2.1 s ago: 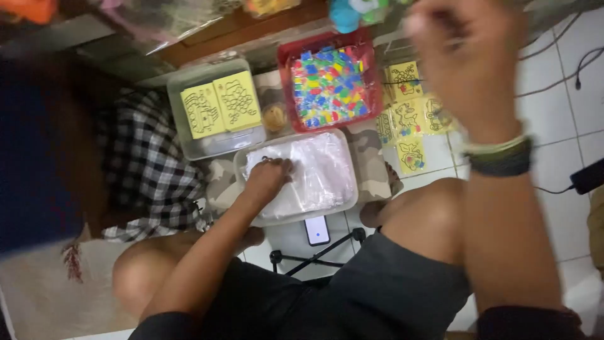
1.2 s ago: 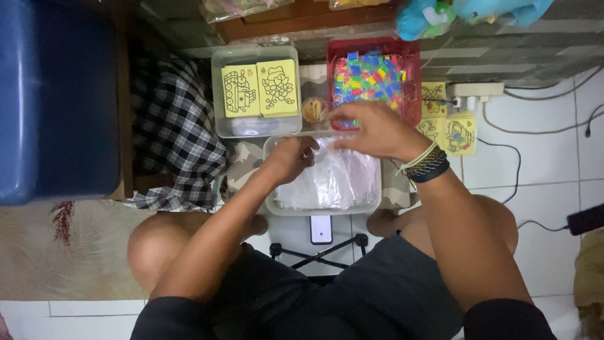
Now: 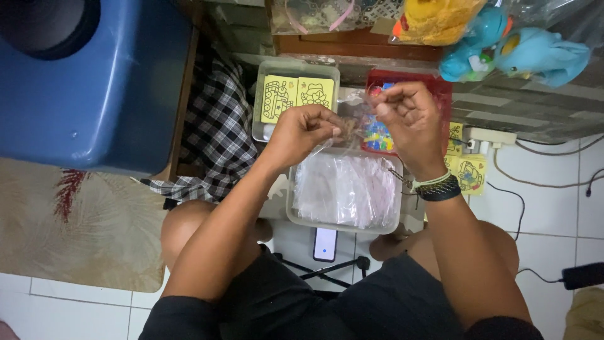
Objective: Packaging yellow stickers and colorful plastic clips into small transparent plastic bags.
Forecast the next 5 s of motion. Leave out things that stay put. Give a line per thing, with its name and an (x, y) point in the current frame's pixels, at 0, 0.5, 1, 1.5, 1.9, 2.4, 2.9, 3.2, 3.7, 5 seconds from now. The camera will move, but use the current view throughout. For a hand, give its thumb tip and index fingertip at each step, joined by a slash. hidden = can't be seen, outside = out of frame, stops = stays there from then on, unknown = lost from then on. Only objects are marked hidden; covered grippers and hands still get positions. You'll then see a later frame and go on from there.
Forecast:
yellow flower sticker card: (316, 95) (316, 95) (316, 95) (301, 98) (343, 97) (436, 72) (395, 93) (399, 92) (364, 118) (330, 104)
small transparent plastic bag: (351, 118) (313, 61) (291, 46) (283, 45) (291, 46) (341, 95) (355, 123) (356, 124) (355, 119) (343, 79)
left hand: (338, 134)/(342, 125) (297, 92)/(298, 85) (277, 76)/(275, 68) (267, 70)/(264, 60) (276, 71)/(273, 62) (324, 103)/(323, 96) (340, 125)/(344, 116) (341, 129)/(348, 116) (342, 131)/(347, 121) (316, 106)/(308, 108)
right hand: (378, 105)/(388, 91) (386, 105)/(384, 101) (313, 119)/(307, 103) (317, 104)/(312, 107) (348, 113)/(359, 96) (470, 81)/(483, 84) (429, 96)/(437, 90) (437, 82)/(438, 81) (391, 102)/(396, 96) (410, 97)/(405, 93)

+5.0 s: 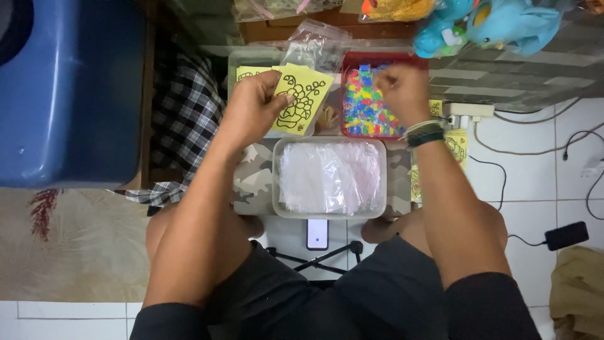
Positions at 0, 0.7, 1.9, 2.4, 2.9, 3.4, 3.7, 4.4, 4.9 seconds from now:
yellow flower sticker card: (300, 98) (267, 101) (333, 117) (331, 120) (323, 106) (283, 90) (260, 92) (265, 92) (314, 101)
small transparent plastic bag: (310, 71) (303, 74) (336, 100) (337, 105) (332, 82) (301, 60) (300, 63) (302, 64) (332, 85)
strip of colorful plastic clips: hidden (379, 97) (363, 90) (346, 114) (324, 109) (299, 100) (295, 101) (296, 103) (312, 119)
thin wooden stick: hidden hidden hidden hidden hidden hidden hidden (333, 111) (405, 64)
left hand: (286, 101)/(278, 104) (287, 103)/(291, 91) (309, 119)/(303, 119) (309, 124)/(312, 116) (311, 107)/(305, 108) (287, 87)/(287, 76) (284, 89)/(285, 76) (286, 90)/(286, 82) (304, 108)/(305, 97)
right hand: (382, 83)/(376, 78) (376, 99)/(374, 95) (373, 87)/(374, 75) (355, 100)/(354, 85) (409, 68)/(414, 44) (338, 121)/(338, 113) (330, 131)/(324, 133) (337, 114)/(337, 110) (432, 60)/(443, 52)

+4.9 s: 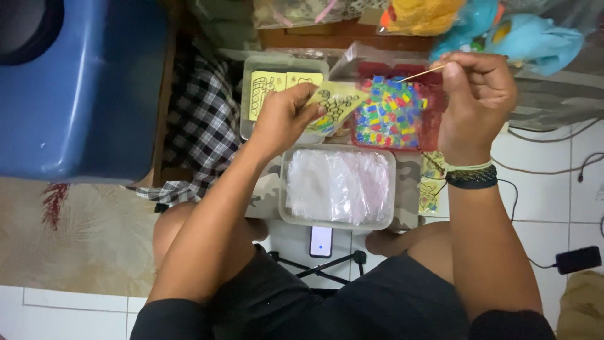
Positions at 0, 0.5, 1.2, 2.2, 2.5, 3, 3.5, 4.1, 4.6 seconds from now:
yellow flower sticker card: (334, 106) (348, 121) (345, 120) (336, 120) (346, 120) (334, 118) (326, 114) (330, 119) (332, 109)
small transparent plastic bag: (346, 91) (360, 108) (357, 105) (343, 105) (353, 98) (343, 98) (329, 107) (330, 117) (332, 109)
strip of colorful plastic clips: (324, 123) (338, 138) (334, 138) (340, 137) (343, 137) (328, 136) (323, 129) (325, 136) (330, 135)
thin wooden stick: (422, 74) (378, 94) hidden hidden hidden hidden hidden hidden hidden
left hand: (317, 111)/(319, 100) (333, 125)/(333, 120) (335, 126)/(336, 118) (325, 97)/(330, 82) (328, 111)/(320, 60) (329, 106)/(336, 90) (317, 102)/(324, 84) (319, 108)/(313, 107) (312, 99)/(305, 102)
right hand: (449, 71)/(461, 63) (390, 98)/(394, 88) (401, 83)/(418, 42) (363, 107)/(364, 113) (382, 95)/(374, 107) (369, 90)/(367, 73) (356, 108)/(357, 89) (361, 101)/(362, 99) (361, 101)/(368, 97)

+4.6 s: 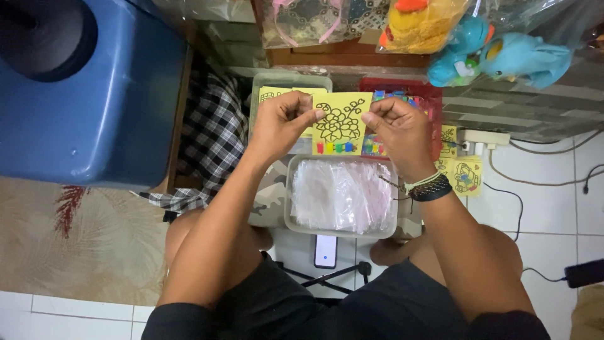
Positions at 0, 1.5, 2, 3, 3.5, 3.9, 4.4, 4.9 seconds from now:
yellow flower sticker card: (339, 123) (419, 204) (415, 202) (435, 208) stops
small transparent plastic bag: (339, 123) (419, 204) (415, 202) (435, 208) stops
strip of colorful plastic clips: (336, 147) (414, 217) (411, 216) (437, 222) stops
small transparent plastic bag: hidden (299, 181) (327, 186) (338, 190) (346, 184) (348, 172) (345, 154) (348, 136)
left hand: (319, 114)/(313, 116) (288, 160)/(290, 154) (333, 197)/(332, 179) (324, 191)/(332, 165) (327, 183)/(339, 165) (339, 171)/(344, 145) (335, 157)/(345, 133) (338, 150)/(343, 138)
right hand: (366, 115)/(372, 112) (426, 201)/(427, 200) (427, 198)/(430, 200) (365, 152)/(367, 151) (357, 166)/(359, 156) (354, 162)/(353, 160) (358, 151)/(354, 148) (374, 122)/(375, 116)

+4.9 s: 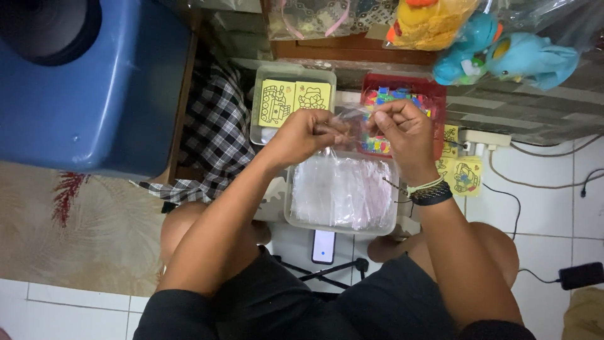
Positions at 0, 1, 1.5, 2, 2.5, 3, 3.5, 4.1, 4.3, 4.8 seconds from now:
small transparent plastic bag: (352, 127) (305, 60) (289, 64) (290, 56) (328, 92) (349, 126) (344, 121) (346, 118) (346, 119) (347, 128)
yellow flower sticker card: (312, 98) (312, 98) (305, 114) (333, 97) (428, 68) (391, 91) (392, 90) (413, 76) (402, 86) (381, 102)
left hand: (341, 142)/(346, 129) (292, 90)/(289, 79) (273, 92)/(271, 75) (278, 83)/(276, 71) (313, 107)/(313, 99) (337, 134)/(340, 116) (336, 136)/(341, 121) (334, 140)/(345, 127) (333, 140)/(346, 124) (336, 146)/(347, 129)
right hand: (379, 115)/(379, 109) (336, 128)/(335, 120) (312, 112)/(312, 111) (343, 103)/(336, 99) (459, 76)/(473, 69) (428, 82)/(432, 80) (429, 79)/(431, 72) (448, 75)/(457, 65) (436, 80)/(441, 69) (413, 86)/(414, 77)

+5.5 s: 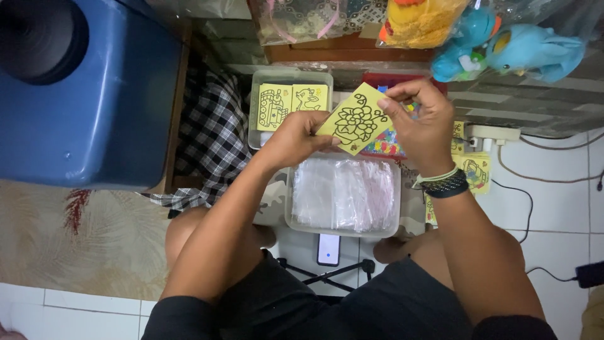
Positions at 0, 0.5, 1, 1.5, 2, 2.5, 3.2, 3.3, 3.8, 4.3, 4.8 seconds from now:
small transparent plastic bag: (345, 127) (344, 119) (344, 120) (329, 90) (327, 92) (326, 84) (322, 78) (322, 80) (344, 110) (348, 119) (343, 104)
yellow flower sticker card: (357, 119) (334, 134) (335, 138) (317, 109) (315, 108) (314, 105) (311, 100) (311, 101) (331, 120) (336, 130) (330, 120)
thin wooden stick: hidden hidden hidden hidden hidden hidden (357, 114) (358, 112) (383, 92) (354, 116) hidden
left hand: (334, 144)/(336, 137) (335, 135)/(334, 130) (336, 140)/(344, 121) (307, 116)/(311, 107) (303, 115)/(308, 109) (301, 111)/(306, 105) (299, 106)/(298, 103) (300, 107)/(298, 102) (318, 126)/(312, 121) (327, 137)/(326, 131) (321, 125)/(313, 124)
right hand: (383, 99)/(389, 95) (355, 120)/(352, 114) (357, 120)/(356, 116) (405, 105)/(403, 104) (402, 119)/(404, 120) (402, 111)/(399, 117) (373, 108)/(371, 108) (375, 104)/(373, 106) (402, 85)/(402, 86) (356, 115)/(362, 114) (425, 80)/(421, 74)

